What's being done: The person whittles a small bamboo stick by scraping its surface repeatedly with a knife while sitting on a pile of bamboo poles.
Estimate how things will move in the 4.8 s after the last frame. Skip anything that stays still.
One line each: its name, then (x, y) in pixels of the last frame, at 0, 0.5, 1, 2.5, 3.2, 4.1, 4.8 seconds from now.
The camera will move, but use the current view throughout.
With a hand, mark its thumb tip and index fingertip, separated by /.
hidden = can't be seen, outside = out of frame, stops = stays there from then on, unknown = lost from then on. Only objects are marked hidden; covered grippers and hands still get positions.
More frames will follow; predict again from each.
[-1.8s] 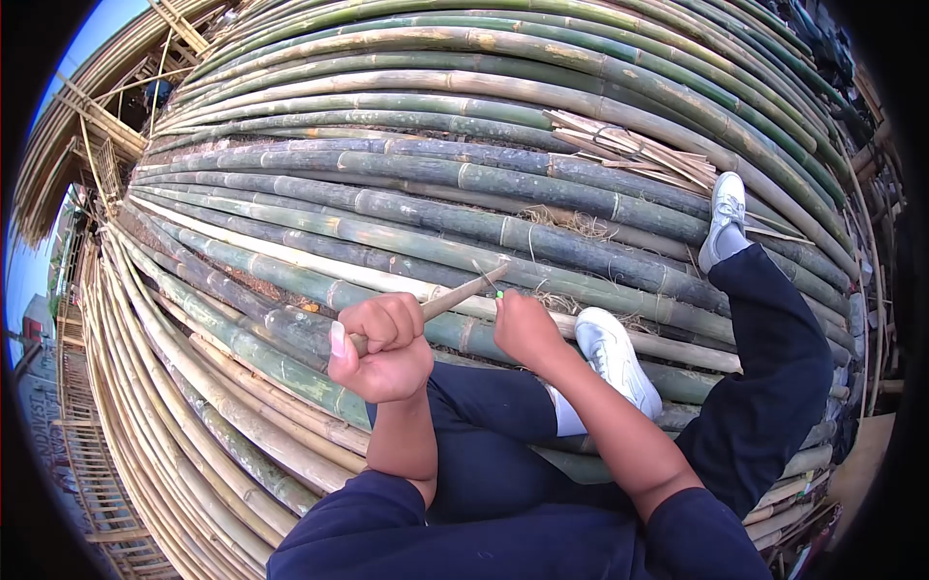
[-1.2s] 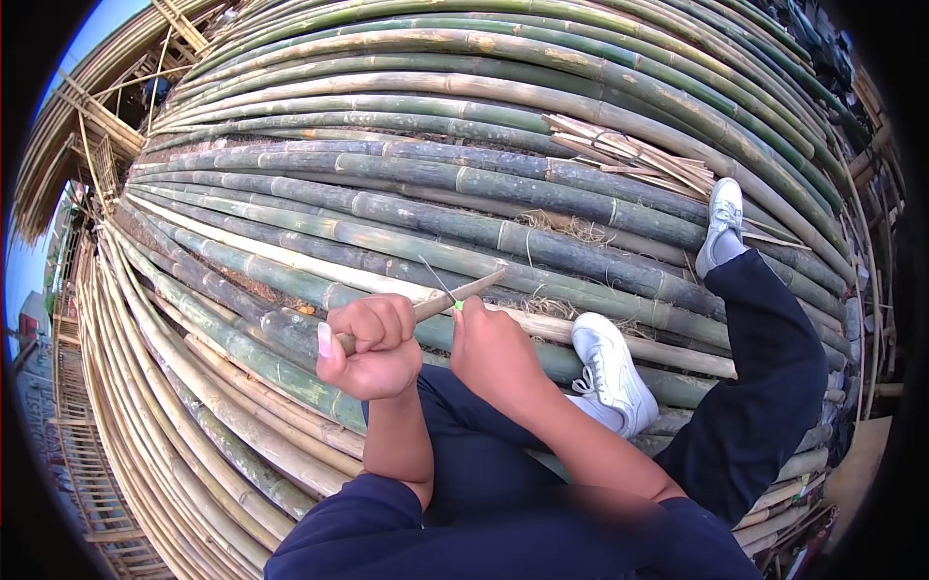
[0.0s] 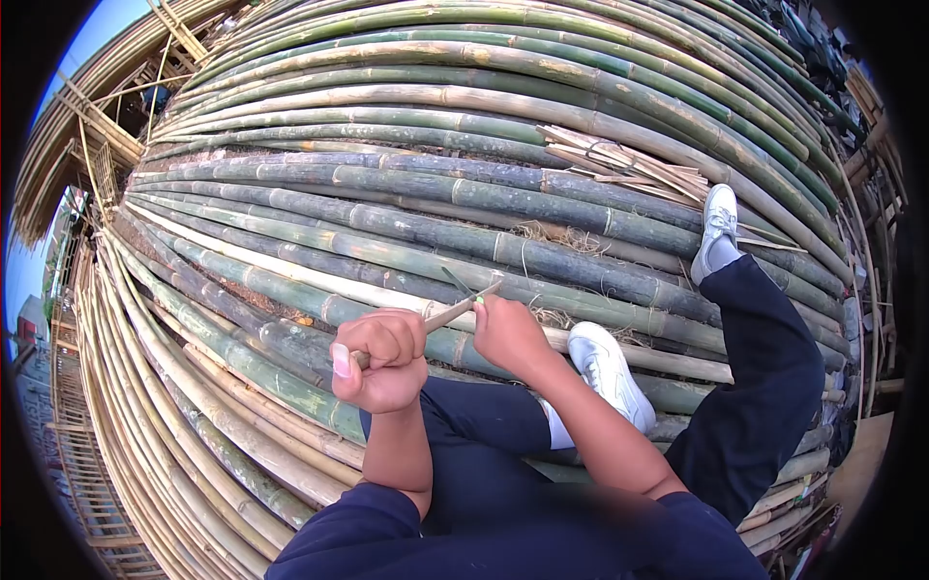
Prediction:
small bamboo stick: (438, 319) (432, 317) (389, 315) (415, 317) hidden (426, 317) (423, 316)
green-handled knife: (476, 299) (468, 299) (427, 302) (497, 300) (498, 302) (511, 316) (481, 313)
left hand: (334, 358)/(378, 366) (305, 362)/(365, 361) (273, 334)/(319, 343) (300, 344)/(345, 353) unknown
right hand: (478, 305)/(488, 316) (472, 311)/(479, 319) (429, 313)/(446, 321) (497, 307)/(505, 313) (496, 307)/(503, 315) (507, 314)/(513, 320) (481, 325)/(498, 337)

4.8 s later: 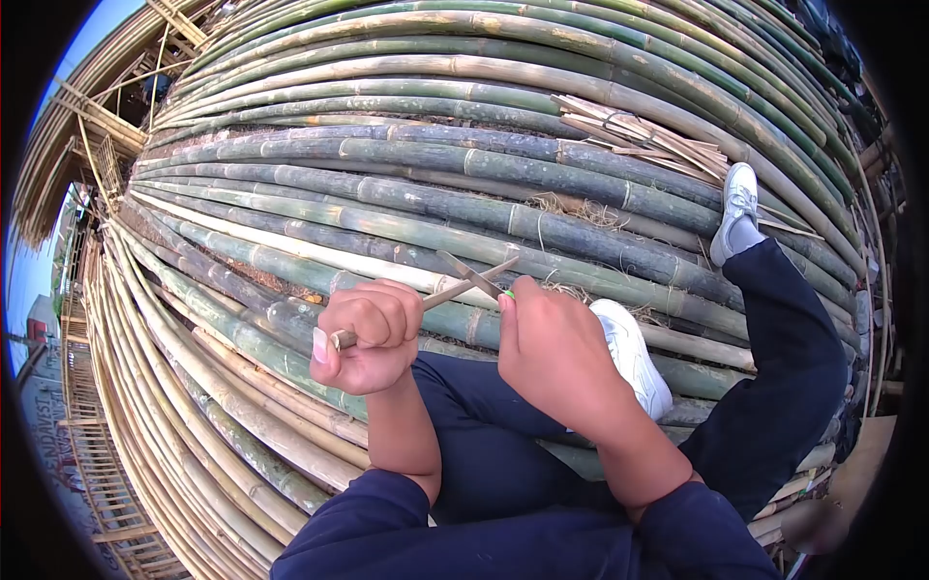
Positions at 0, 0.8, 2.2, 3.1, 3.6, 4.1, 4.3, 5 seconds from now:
small bamboo stick: (437, 299) (455, 307) (457, 309) (464, 311) (454, 307) (457, 309) (463, 310) (468, 314)
green-handled knife: (501, 293) (468, 296) (475, 314) (483, 294) (491, 308) (495, 303) (488, 294) (501, 301)
left hand: (316, 344)/(365, 345) (352, 371)/(394, 363) (355, 365)/(380, 365) (360, 378)/(402, 373) (345, 359)/(387, 360) (356, 369)/(393, 364) (366, 374)/(403, 367) (368, 379)/(405, 365)
right hand: (501, 306)/(519, 320) (478, 320)/(487, 316) (477, 331)/(493, 338) (500, 337)/(502, 325) (511, 346)/(510, 328) (514, 335)/(513, 321) (513, 334)/(512, 320) (519, 328)/(519, 320)

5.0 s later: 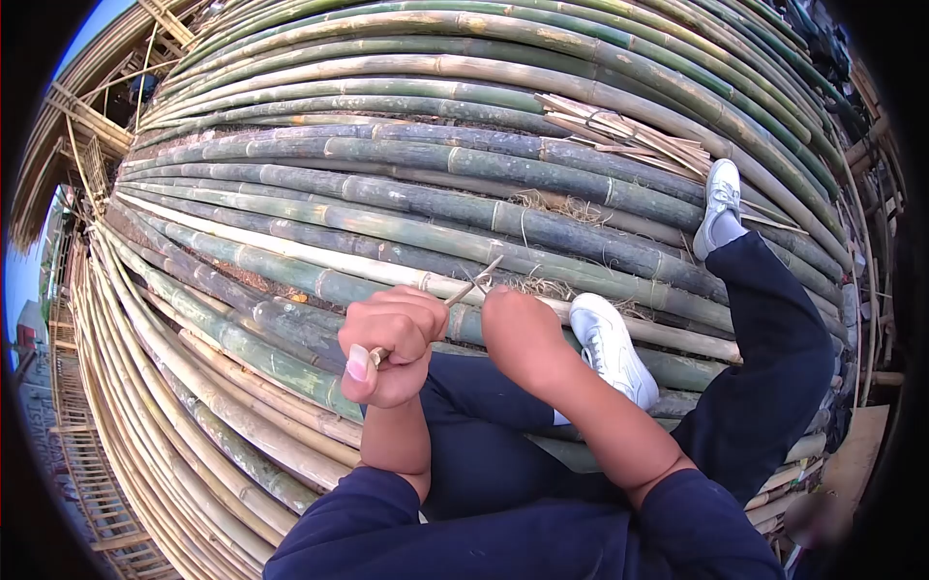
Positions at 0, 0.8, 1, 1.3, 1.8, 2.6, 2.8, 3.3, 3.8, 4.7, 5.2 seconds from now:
small bamboo stick: (453, 300) (449, 294) (444, 295) (443, 294) (441, 292) (433, 289) (431, 288) (444, 292) (462, 301) (437, 293) (436, 294)
green-handled knife: (485, 293) (482, 277) (499, 287) (497, 284) (495, 280) (505, 288) (520, 293) (491, 296) (465, 299) (457, 323) (469, 293)
left hand: (356, 363)/(392, 353) (346, 347)/(386, 349) (335, 351)/(381, 351) (328, 351)/(378, 349) (327, 344)/(373, 345) unknown
right hand: (503, 320)/(503, 312) (505, 304)/(503, 295) (516, 311)/(512, 303) (513, 306)/(510, 300) (512, 298)/(509, 290) (521, 308)/(519, 307) (529, 315)/(527, 315) (503, 321)/(521, 326) (478, 340)/(486, 326) (475, 357)/(482, 352) (475, 318)/(485, 314)

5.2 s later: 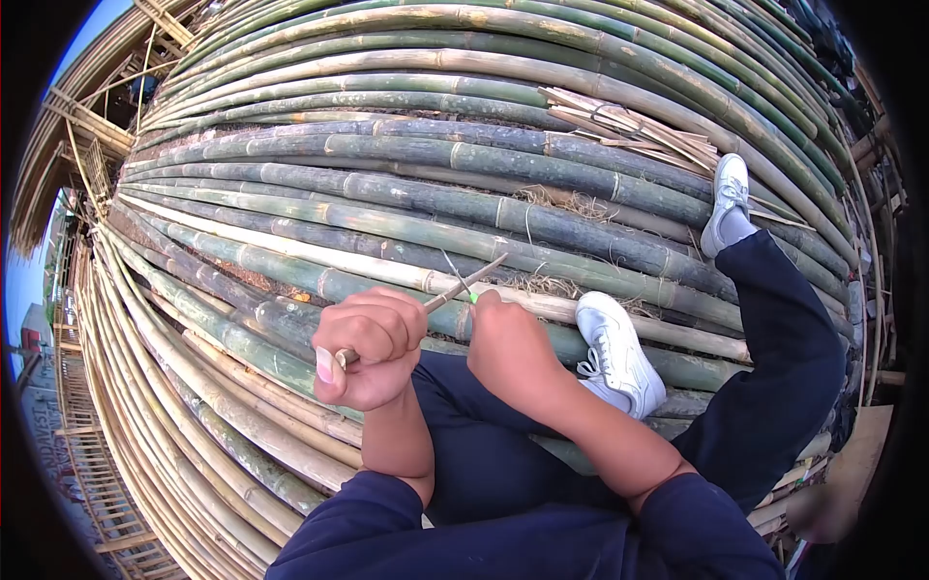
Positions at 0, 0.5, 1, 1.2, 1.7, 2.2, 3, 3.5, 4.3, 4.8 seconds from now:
small bamboo stick: (436, 303) (421, 297) (431, 300) (434, 301) (435, 302) (437, 299) (429, 299) (431, 310) (418, 297) (418, 294)
green-handled knife: (472, 296) (471, 296) (483, 303) (467, 284) (459, 280) (457, 295) (470, 277) (475, 263) (485, 270) (518, 273)
left hand: (315, 364)/(372, 356) (294, 354)/(352, 351) (301, 359)/(361, 355) (310, 360)/(367, 358) (311, 368)/(371, 362) (317, 360)/(371, 360) (303, 354)/(359, 353) (314, 357)/(360, 355) (298, 344)/(346, 345) (296, 348)/(348, 346)
right hand: (478, 321)/(488, 317) (470, 316)/(479, 318) (474, 283)/(486, 317) (471, 281)/(491, 327) (457, 289)/(478, 326) (463, 292)/(479, 343) (476, 264)/(496, 322) (480, 260)/(497, 294) (495, 262)/(501, 302) (522, 265)/(524, 296)

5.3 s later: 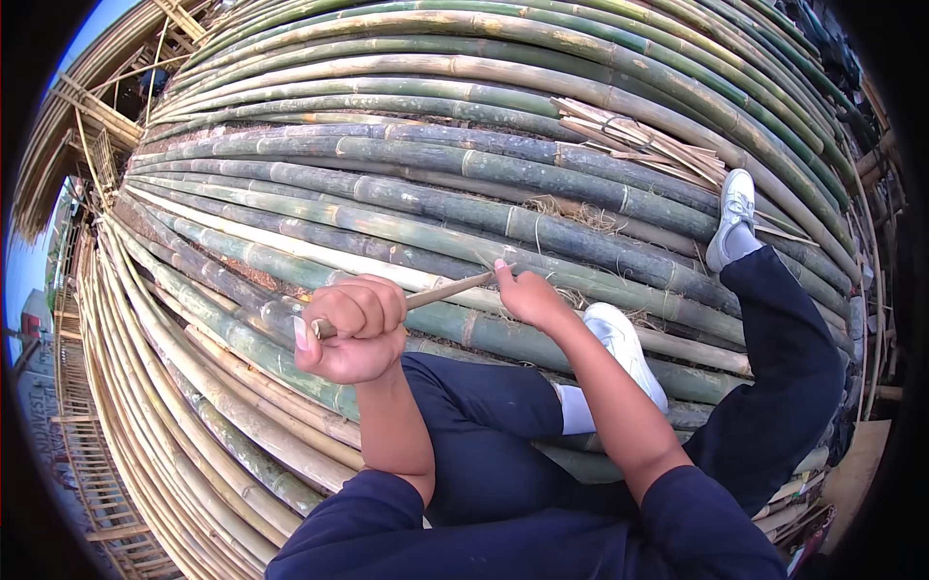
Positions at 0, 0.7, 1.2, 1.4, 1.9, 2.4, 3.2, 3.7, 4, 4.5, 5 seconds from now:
small bamboo stick: (421, 299) (435, 315) (430, 313) (427, 311) (445, 317) (432, 313) (426, 309) (443, 313) (437, 313) (439, 309) (450, 312)
green-handled knife: (493, 271) (437, 294) (439, 296) (442, 322) (451, 298) (452, 307) (470, 314) (471, 292) (478, 296) (500, 288) (484, 276)
left hand: (298, 335)/(345, 338) (332, 362)/(379, 358) (316, 354)/(365, 351) (310, 349)/(358, 349) (341, 371)/(382, 362) (318, 358)/(366, 354) (317, 352)/(367, 354) (337, 362)/(380, 361) (332, 358)/(377, 359) (319, 357)/(371, 356) (336, 369)/(386, 364)
right hand: (502, 260)/(516, 295) (443, 301)/(473, 350) (450, 301)/(477, 355) (448, 323)/(486, 370) (457, 303)/(490, 354) (459, 305)/(493, 355) (471, 311)/(506, 359) (477, 289)/(499, 339) (485, 297)/(501, 343) (502, 287)/(510, 324) (489, 273)/(509, 318)

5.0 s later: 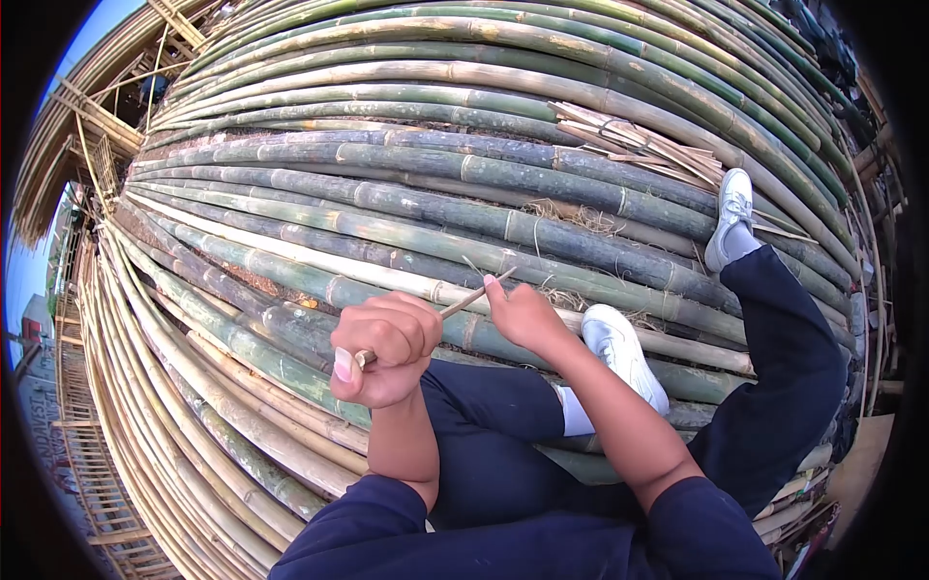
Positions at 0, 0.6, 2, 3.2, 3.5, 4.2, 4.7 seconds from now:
small bamboo stick: (449, 310) (456, 311) (539, 352) (570, 280) (583, 307) (622, 317) (589, 326)
green-handled knife: (483, 278) (498, 280) (643, 315) (564, 258) (548, 288) (566, 307) (538, 312)
left hand: (337, 366)/(387, 363) (344, 359)/(393, 360) (428, 367)/(453, 370) (466, 223)/(492, 265) (482, 315)/(497, 324) (537, 368)/(534, 359) (507, 393)/(513, 378)
right hand: (488, 275)/(509, 320) (502, 277)/(515, 309) (647, 363)/(660, 327) (574, 258)/(574, 293) (568, 288)/(561, 319) (588, 319)/(584, 358) (558, 321)/(555, 360)

